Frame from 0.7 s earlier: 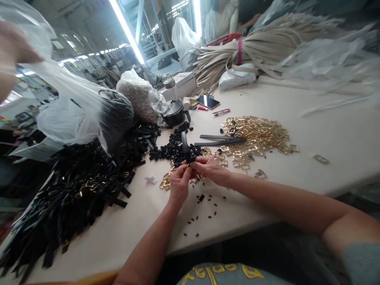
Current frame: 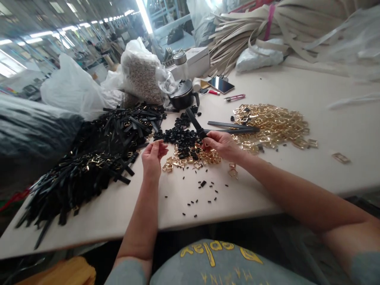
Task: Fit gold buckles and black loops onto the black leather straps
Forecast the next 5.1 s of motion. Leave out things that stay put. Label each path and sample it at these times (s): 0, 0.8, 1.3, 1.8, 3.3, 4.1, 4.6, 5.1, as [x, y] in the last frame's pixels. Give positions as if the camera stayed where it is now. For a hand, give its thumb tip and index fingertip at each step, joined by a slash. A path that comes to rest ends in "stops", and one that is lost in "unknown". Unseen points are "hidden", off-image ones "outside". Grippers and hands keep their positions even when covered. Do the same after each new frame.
black leather strap: [196, 125] [191, 139] [187, 140] [187, 141] [188, 148] [188, 139] [188, 142] [193, 145]
small black loop: hidden hidden [181, 153] [189, 153] [193, 150] [187, 154] [195, 153] [193, 153]
left hand: [159, 141]/[163, 142] [179, 158]/[179, 158] [185, 151]/[181, 151] [189, 149]/[184, 151] [190, 149]/[191, 150] [186, 150]/[189, 145] [193, 151]/[191, 150] [192, 149]/[191, 152]
right hand: [200, 139]/[204, 143] [197, 147]/[203, 151] [195, 150]/[199, 155] [194, 151]/[198, 156] [198, 150]/[206, 155] [200, 145]/[203, 149] [198, 149]/[201, 152] [196, 151]/[192, 145]

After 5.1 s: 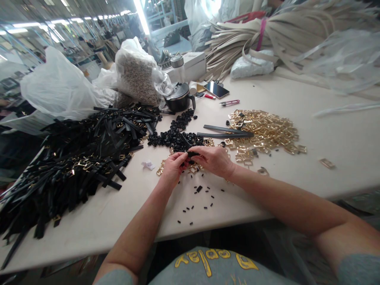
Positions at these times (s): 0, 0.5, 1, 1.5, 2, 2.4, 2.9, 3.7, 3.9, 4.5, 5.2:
left hand: [188, 154]/[187, 157] [188, 155]/[186, 157] [180, 153]/[183, 147] [186, 160]/[186, 146] [191, 157]/[190, 147] [187, 156]/[187, 148] [189, 155]/[188, 150] [189, 155]/[187, 150] [191, 156]/[187, 151] [190, 156]/[186, 154] [193, 158]/[192, 155]
right hand: [192, 156]/[189, 149] [191, 158]/[190, 155] [194, 154]/[196, 156] [191, 158]/[196, 160] [194, 156]/[198, 157] [193, 155]/[197, 156] [194, 156]/[198, 158] [194, 155]/[194, 156] [194, 155]/[194, 155] [195, 155]/[189, 151] [195, 155]/[190, 138]

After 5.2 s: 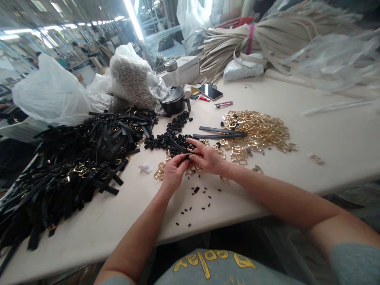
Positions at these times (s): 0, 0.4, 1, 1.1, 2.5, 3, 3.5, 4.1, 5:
black leather strap: [180, 147] [175, 152] [172, 151] [172, 150] [177, 155] [176, 155] [156, 152] hidden hidden
black leather strap: [217, 136] [217, 136] [217, 136] [217, 136] [217, 136] [217, 136] [217, 136] [217, 136] [208, 135]
left hand: [190, 160]/[189, 157] [191, 161]/[189, 158] [187, 160]/[186, 158] [186, 158]/[184, 155] [186, 156]/[186, 156] [186, 157]/[186, 154] [166, 150]/[167, 152] [82, 176]/[89, 172] [173, 156]/[172, 154]
right hand: [191, 157]/[186, 140] [191, 157]/[185, 142] [188, 160]/[188, 161] [188, 160]/[190, 162] [193, 161]/[196, 165] [190, 160]/[194, 164] [192, 155]/[193, 153] [219, 122]/[218, 123] [209, 133]/[211, 137]

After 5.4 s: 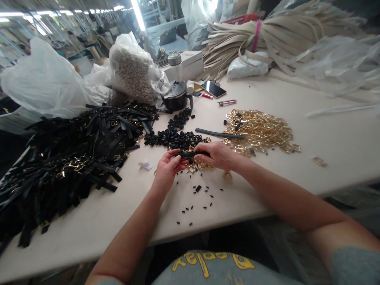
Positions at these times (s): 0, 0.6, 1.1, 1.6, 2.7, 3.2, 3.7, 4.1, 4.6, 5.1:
black leather strap: [195, 154] [195, 158] [198, 153] [194, 157] [197, 161] [199, 159] [208, 145] [205, 154] [203, 152] [202, 154]
gold buckle: hidden hidden [171, 167] [179, 160] hidden hidden hidden hidden hidden hidden
small black loop: hidden hidden hidden hidden hidden hidden hidden hidden [177, 153] [189, 153]
left hand: [181, 155]/[177, 151] [184, 159]/[183, 150] [181, 160]/[182, 164] [181, 154]/[181, 161] [185, 158]/[186, 165] [182, 158]/[185, 160] outside/[195, 269] [175, 147]/[175, 146] [179, 149]/[173, 150] [188, 155]/[181, 157]
right hand: [195, 156]/[197, 156] [192, 160]/[192, 160] [196, 154]/[196, 156] [191, 159]/[189, 154] [191, 164]/[192, 160] [194, 160]/[198, 161] [201, 144]/[205, 147] [197, 155]/[202, 157] stops

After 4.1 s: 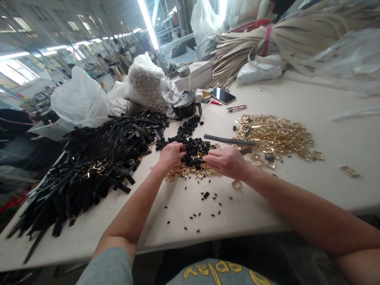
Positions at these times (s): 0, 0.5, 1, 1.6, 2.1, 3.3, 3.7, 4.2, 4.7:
black leather strap: [213, 161] [211, 158] [209, 160] [209, 164] [215, 163] [206, 165] [209, 166] [203, 160] [200, 157]
small black loop: hidden [186, 159] [197, 160] [196, 163] [199, 169] hidden hidden hidden hidden
left hand: [184, 153]/[184, 152] [187, 155]/[182, 156] [195, 161]/[190, 162] [194, 161]/[190, 160] [199, 168]/[196, 166] [199, 164]/[197, 166] [200, 164]/[197, 168] [197, 162]/[196, 164] [162, 158]/[162, 159]
right hand: [204, 161]/[210, 163] [203, 159]/[210, 160] [203, 159]/[208, 162] [202, 163]/[207, 164] [202, 166]/[209, 170] [200, 168]/[201, 163] [204, 168]/[213, 169] [204, 163]/[196, 156] [203, 158]/[200, 156]

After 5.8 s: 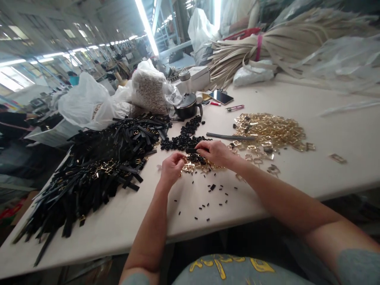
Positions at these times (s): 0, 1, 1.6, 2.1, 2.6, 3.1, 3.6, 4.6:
black leather strap: [195, 150] [195, 157] [194, 159] [194, 158] [195, 158] [194, 157] [186, 156] [187, 157]
gold buckle: [183, 161] [190, 154] [188, 158] stops
left hand: [183, 160]/[185, 159] [190, 157]/[189, 152] [190, 157]/[187, 155] [192, 158]/[186, 158] [192, 158]/[187, 157] [184, 155]/[179, 156] [188, 155]/[185, 154] [189, 158]/[188, 159]
right hand: [198, 151]/[195, 151] [193, 158]/[192, 160] [200, 163]/[195, 165] [192, 161]/[195, 165] [193, 160]/[196, 162] [196, 161]/[201, 165] [193, 160]/[194, 162] [192, 161]/[195, 161]

